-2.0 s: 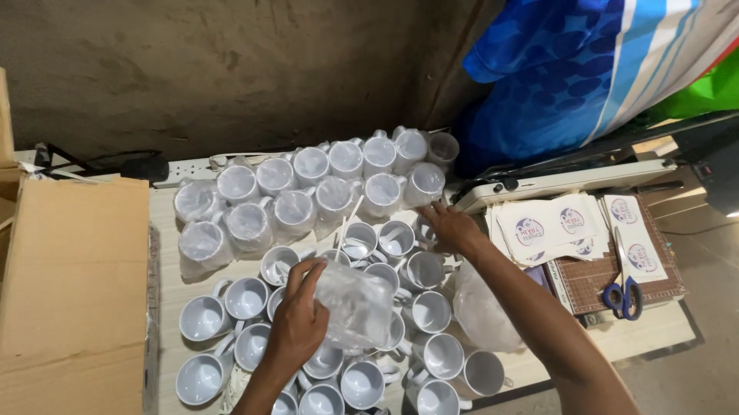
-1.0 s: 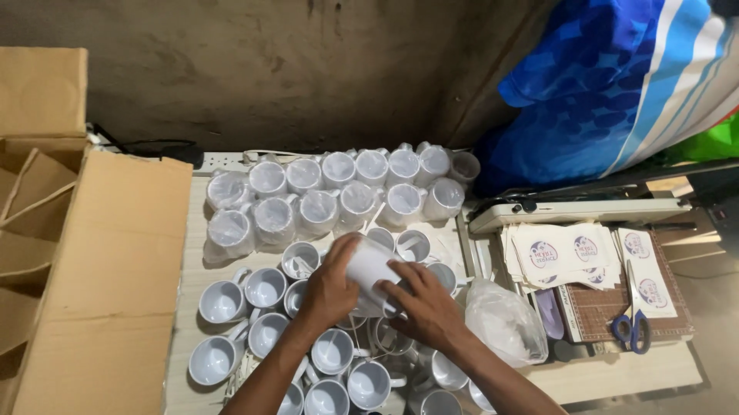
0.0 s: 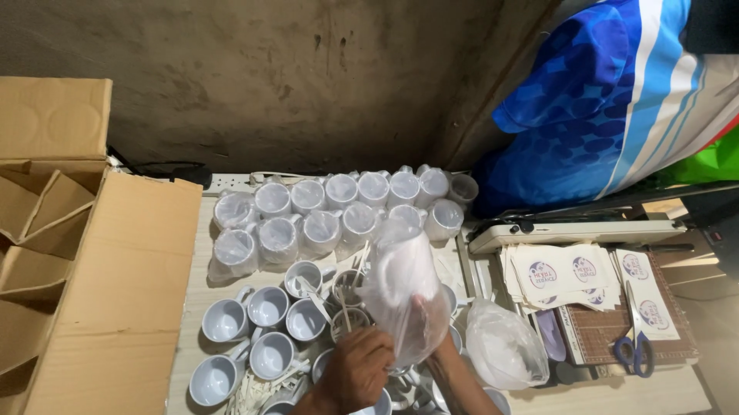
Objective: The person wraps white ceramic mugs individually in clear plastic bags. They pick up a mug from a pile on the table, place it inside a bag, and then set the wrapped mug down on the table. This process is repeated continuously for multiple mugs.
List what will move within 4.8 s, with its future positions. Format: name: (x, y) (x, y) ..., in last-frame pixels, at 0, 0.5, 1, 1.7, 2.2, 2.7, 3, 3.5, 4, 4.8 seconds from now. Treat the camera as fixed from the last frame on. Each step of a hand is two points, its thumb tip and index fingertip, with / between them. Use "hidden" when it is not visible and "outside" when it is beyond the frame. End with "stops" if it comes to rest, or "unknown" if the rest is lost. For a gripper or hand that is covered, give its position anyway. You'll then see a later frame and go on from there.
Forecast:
white ceramic mug: (408, 269) (391, 291) (367, 315) (356, 300) (366, 311) (368, 312) (354, 294) (396, 287) (449, 243) (439, 236)
clear plastic bag: (404, 290) (410, 306) (378, 329) (357, 310) (370, 317) (370, 320) (354, 297) (396, 287) (449, 244) (439, 237)
left hand: (386, 363)/(385, 364) (378, 283)/(378, 252) (330, 291)/(363, 291) (318, 288)/(351, 277) (337, 300)/(372, 287) (343, 298)/(376, 303) (326, 284)/(354, 285) (373, 286)/(371, 255) (366, 310)/(370, 296) (364, 312)/(370, 307)
right hand: (417, 295)/(415, 265) (401, 328)/(419, 271) (396, 311)/(412, 248) (393, 340)/(382, 329) (372, 331)/(380, 275) (372, 289)/(378, 280) (349, 337)/(362, 298) (393, 314)/(409, 258) (447, 265)/(452, 226) (434, 257)/(426, 226)

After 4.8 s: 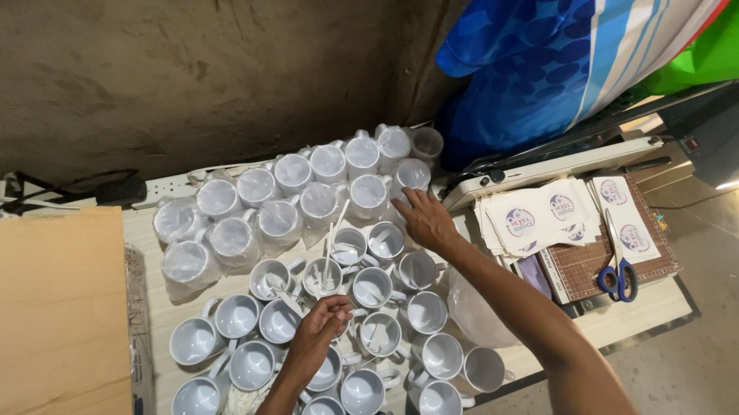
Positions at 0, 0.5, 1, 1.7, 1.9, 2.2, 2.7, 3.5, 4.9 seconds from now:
white ceramic mug: (385, 241) (390, 242) (368, 307) (325, 317) (325, 334) (355, 328) (410, 294) (385, 321) (385, 321)
clear plastic bag: hidden hidden hidden hidden hidden hidden hidden (483, 302) (495, 319)
left hand: (341, 310)/(348, 300) (344, 315)/(351, 303) (378, 330)/(346, 271) (299, 324)/(296, 278) (277, 306)/(321, 281) (307, 303)/(342, 283) (340, 321)/(345, 307) (356, 329)/(352, 307) (483, 331)/(479, 305)
right hand: (408, 230)/(393, 199) (398, 267)/(385, 217) (405, 300)/(374, 273) (373, 318)/(360, 296) (366, 347)/(358, 315) (354, 384)/(376, 284) (392, 330)/(407, 266) (490, 288)/(492, 285) (513, 307)/(507, 303)

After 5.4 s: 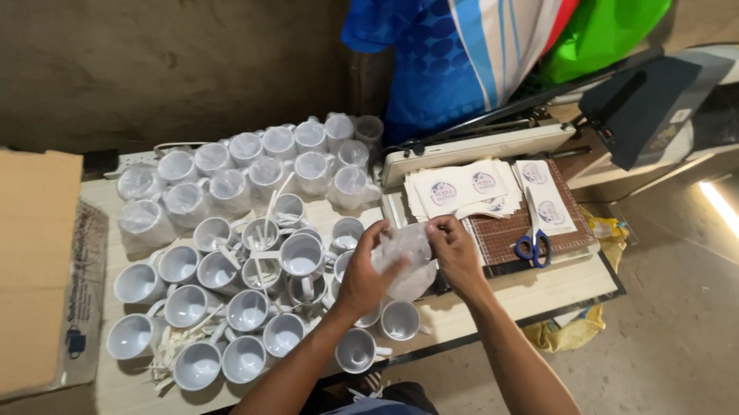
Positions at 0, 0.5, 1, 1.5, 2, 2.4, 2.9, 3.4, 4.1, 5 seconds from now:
white ceramic mug: (301, 256) (301, 256) (301, 253) (300, 250) (300, 246) (271, 202) (257, 217) (294, 190) (251, 212) (248, 234)
clear plastic bag: (404, 249) (310, 234) (234, 210) (232, 209) (223, 218) (242, 227) (257, 203) (278, 192) (275, 220) (257, 239)
left hand: (408, 260)/(387, 225) (249, 212)/(261, 216) (215, 218)/(221, 220) (185, 223)/(204, 191) (194, 232)/(191, 192) (213, 239)/(216, 199) (269, 261)/(279, 238) (271, 258)/(275, 244) (201, 190)/(245, 175) (223, 213)/(270, 214)
right hand: (429, 229)/(428, 232) (340, 237)/(347, 220) (248, 237)/(251, 234) (253, 249)/(239, 193) (292, 273)/(303, 220) (273, 241)/(291, 187) (263, 255)/(276, 216) (290, 215)/(330, 184) (251, 252)/(295, 190) (238, 260)/(252, 197)

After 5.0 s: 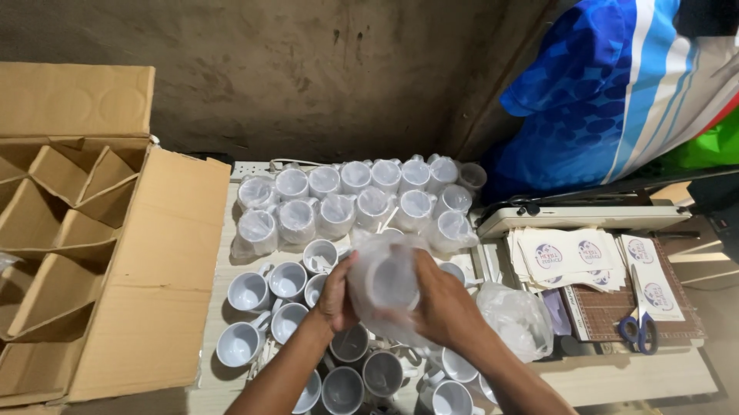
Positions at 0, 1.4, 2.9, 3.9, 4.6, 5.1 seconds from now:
white ceramic mug: (385, 282) (368, 278) (355, 294) (419, 228) (418, 238) (418, 242)
clear plastic bag: (389, 288) (370, 278) (355, 298) (419, 229) (418, 239) (418, 244)
left hand: (355, 254)/(387, 258) (339, 261)/(378, 256) (327, 282)/(360, 284) (356, 264)/(359, 253) (357, 274)/(358, 266) (354, 273)/(355, 262)
right hand: (382, 312)/(402, 249) (415, 251)/(415, 248) (351, 328)/(360, 301) (419, 247)/(425, 209) (407, 258)/(410, 221) (388, 268)/(384, 223)

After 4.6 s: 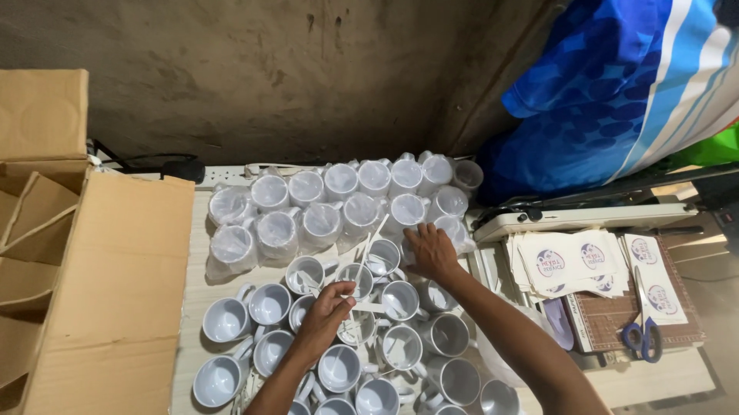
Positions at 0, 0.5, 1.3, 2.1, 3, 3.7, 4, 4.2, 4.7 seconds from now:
white ceramic mug: (382, 257) (382, 258) (381, 336) (380, 368) (449, 374) (444, 313) (442, 312) (427, 308) (427, 308)
clear plastic bag: hidden hidden hidden hidden hidden hidden hidden (535, 360) (529, 347)
left hand: (352, 300)/(353, 287) (350, 300)/(350, 285) (368, 348)/(356, 290) (349, 382)/(364, 315) (401, 365)/(423, 361) (411, 367)/(417, 354) (415, 365)/(419, 354) (425, 366)/(428, 353) (547, 412)/(547, 374)
right hand: (406, 271)/(408, 230) (386, 284)/(379, 234) (401, 363)/(397, 309) (456, 397)/(446, 387) outside/(489, 356) (446, 351)/(447, 296) (446, 347)/(450, 286) (519, 312)/(518, 307) (526, 367)/(523, 357)

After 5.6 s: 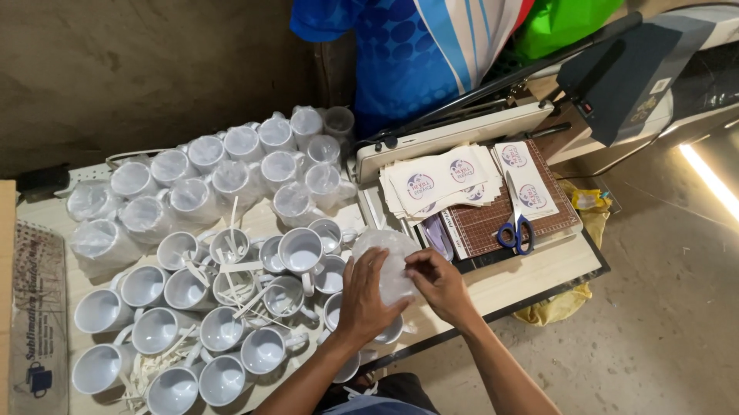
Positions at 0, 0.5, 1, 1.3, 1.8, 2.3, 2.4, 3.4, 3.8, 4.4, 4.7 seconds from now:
clear plastic bag: (390, 265) (385, 259) (395, 251) (376, 259) (299, 264) (218, 285) (209, 287) (237, 283) (234, 289) (242, 255) (227, 249)
left hand: (411, 301)/(384, 252) (392, 297)/(387, 267) (393, 302)/(382, 276) (375, 276)/(347, 234) (271, 270)/(263, 267) (207, 275)/(197, 284) (193, 270)/(184, 280) (187, 292)/(183, 281) (200, 265)/(200, 256) (220, 295)/(207, 276) (188, 294)/(192, 287)
right hand: (411, 274)/(410, 263) (400, 266)/(398, 230) (426, 238)/(420, 233) (399, 245)/(396, 241) (354, 247)/(345, 246) (234, 308)/(232, 290) (230, 313)/(231, 299) (294, 250)/(293, 239) (261, 306)/(270, 301) (260, 271)/(272, 269) (252, 291)/(270, 265)

